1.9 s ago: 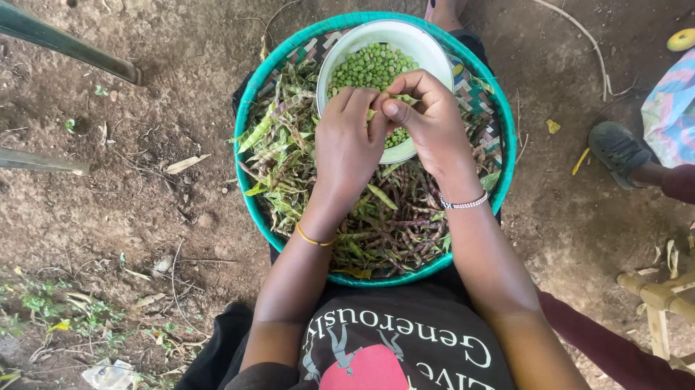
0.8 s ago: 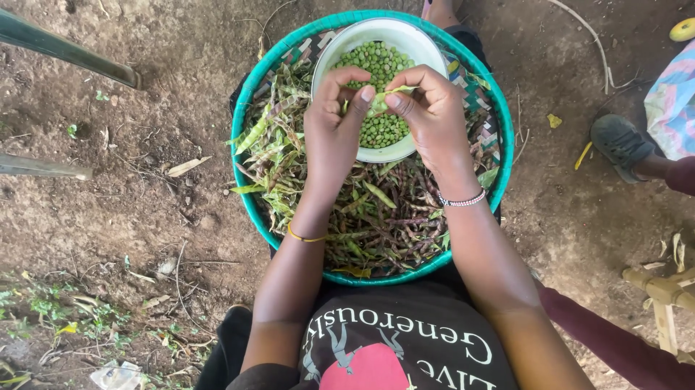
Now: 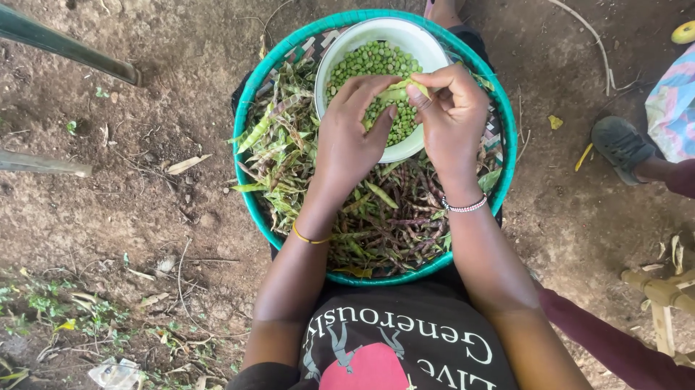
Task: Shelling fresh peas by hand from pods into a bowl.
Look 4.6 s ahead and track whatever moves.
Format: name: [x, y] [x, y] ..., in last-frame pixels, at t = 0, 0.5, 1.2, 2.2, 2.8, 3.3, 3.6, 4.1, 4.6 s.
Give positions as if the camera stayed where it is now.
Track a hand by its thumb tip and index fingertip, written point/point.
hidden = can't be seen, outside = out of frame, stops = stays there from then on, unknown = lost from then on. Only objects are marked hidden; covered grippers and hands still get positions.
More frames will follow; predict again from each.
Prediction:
pale green pea pod: [403, 89] [393, 98] [434, 66] [351, 129] [278, 154] [276, 160] stops
plump light green pea pod: [381, 194] [381, 194] [381, 194] [381, 194] [381, 194] [387, 201] [347, 202] [296, 205] [296, 205]
left hand: [393, 106]/[398, 79] [377, 113]/[389, 106] [396, 111]/[397, 68] [322, 75]/[347, 72] [314, 157]/[302, 144] [377, 200]/[375, 197] [336, 208]/[331, 197] [353, 221]/[359, 233] [351, 225]/[358, 235]
right hand: [410, 82]/[412, 82] [399, 95]/[402, 94] [445, 66]/[449, 64] [355, 129]/[341, 117] [456, 77]/[435, 72] [445, 78]/[427, 74] [446, 82]/[428, 77] [434, 85]/[418, 81] [425, 88]/[407, 83]

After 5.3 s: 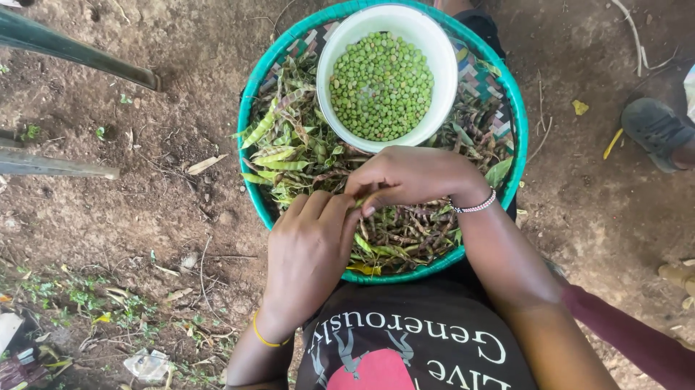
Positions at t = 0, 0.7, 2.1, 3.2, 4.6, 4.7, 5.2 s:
small green pea pod: [363, 202] [391, 95] [386, 85] [398, 72] [373, 85] stops
green pea pod: hidden hidden [374, 219] [357, 184] [339, 101] [343, 104] [353, 103]
left hand: [359, 211]/[348, 208] [359, 219]/[369, 225] [390, 224]/[366, 227] [348, 192]/[350, 173] [364, 85]/[370, 83] [369, 86]/[374, 79] [370, 86]/[376, 74]
right hand: [359, 215]/[350, 207] [405, 94]/[390, 91] [402, 91]/[389, 86] [407, 84]/[386, 67] [381, 95]/[377, 85] [384, 93]/[378, 92] [387, 84]/[381, 85]

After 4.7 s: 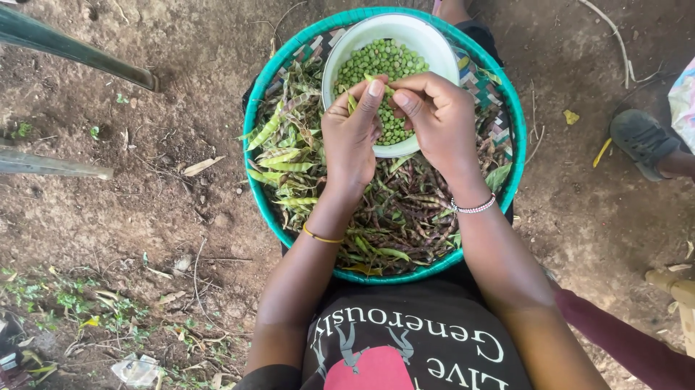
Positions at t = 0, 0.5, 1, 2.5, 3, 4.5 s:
small green pea pod: [383, 87] [381, 85] [389, 94] [392, 93] [386, 91] [378, 105]
green pea pod: [351, 103] [361, 102] [367, 106] [358, 101] [356, 96] [362, 100]
left hand: [377, 85]/[381, 79] [379, 85]/[385, 74] [384, 93]/[394, 82] [378, 85]/[380, 105] [376, 82]/[371, 104] [369, 95]/[370, 91]
right hand: [394, 92]/[386, 91] [395, 84]/[389, 85] [407, 84]/[389, 107] [382, 94]/[371, 105] [377, 107]/[371, 106] [380, 109]/[368, 118]

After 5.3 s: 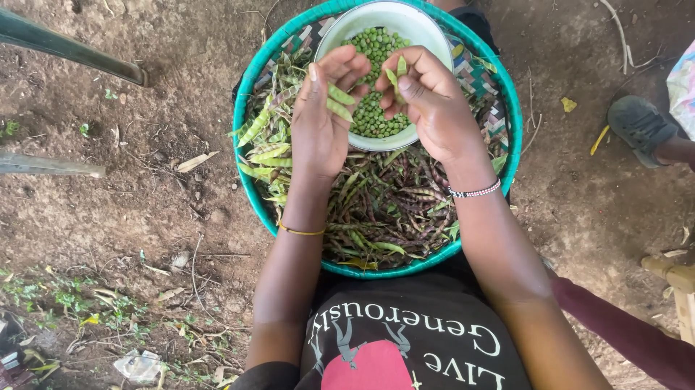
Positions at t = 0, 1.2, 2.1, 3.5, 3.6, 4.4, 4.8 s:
small green pea pod: [397, 79] [386, 102] [419, 66] hidden hidden hidden hidden
green pea pod: [340, 94] [373, 95] [395, 70] [393, 94] [384, 92] [384, 90] [376, 96]
left hand: [316, 70]/[351, 52] [364, 89]/[369, 88] [387, 92]/[385, 83] [366, 88]/[372, 85] [362, 85]/[366, 80] [373, 86]/[370, 78] [356, 81]/[344, 71]
right hand: [394, 78]/[385, 70] [368, 112]/[381, 115] [396, 77]/[393, 76] [370, 95]/[371, 88] [371, 95]/[373, 87] [404, 72]/[393, 71] [380, 87]/[366, 85]

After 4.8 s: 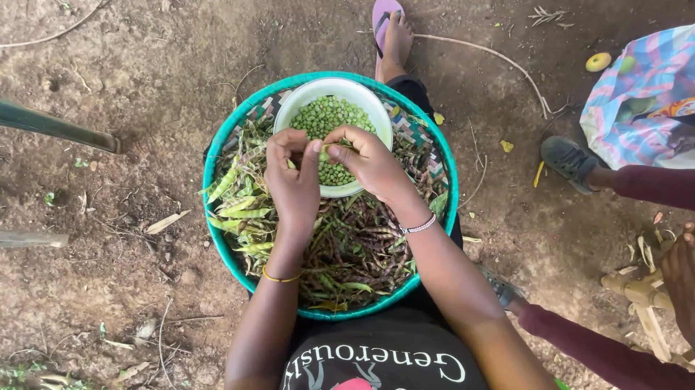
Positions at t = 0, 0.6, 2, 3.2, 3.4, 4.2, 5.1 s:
green pea pod: [327, 152] [326, 151] [339, 146] [341, 139] [320, 217] [316, 254] [316, 254]
short green pea pod: [291, 164] [290, 161] hidden hidden [259, 154] [293, 163] [316, 153]
left hand: [308, 141]/[297, 133] [307, 139]/[302, 137] [339, 159]/[321, 145] [323, 145]/[318, 146] [275, 140]/[281, 132] [276, 139]/[294, 115] [309, 149]/[312, 136]
right hand: [329, 144]/[317, 144] [332, 140]/[326, 141] [347, 128]/[343, 132] [351, 125]/[349, 126] [324, 219]/[309, 216] [323, 187]/[314, 187] [324, 166]/[316, 157]

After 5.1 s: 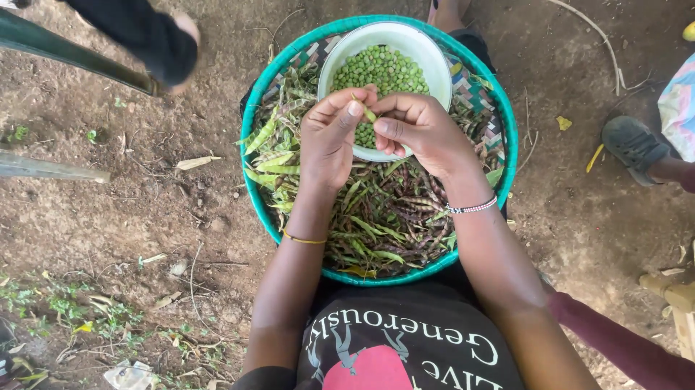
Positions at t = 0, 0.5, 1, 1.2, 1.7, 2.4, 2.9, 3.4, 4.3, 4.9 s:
short green pea pod: [366, 110] [370, 98] [372, 95] [372, 95] [374, 99] [376, 100] [377, 96] [380, 97] [380, 106] [376, 113]
left hand: [358, 105]/[364, 91] [359, 98]/[361, 82] [371, 102]/[369, 84] [368, 101]/[369, 86] [364, 100]/[370, 87] [365, 94]/[383, 86] [364, 102]/[367, 110] [366, 97]/[370, 101] [364, 98]/[361, 85] [369, 97]/[356, 81]
right hand: [373, 126]/[365, 115] [378, 109]/[378, 95] [383, 106]/[377, 107] [383, 107]/[376, 110] [383, 107]/[376, 113] [380, 110]/[368, 119] [369, 110]/[381, 90] [373, 102]/[378, 93] [390, 94]/[379, 92] [376, 108]/[379, 107]

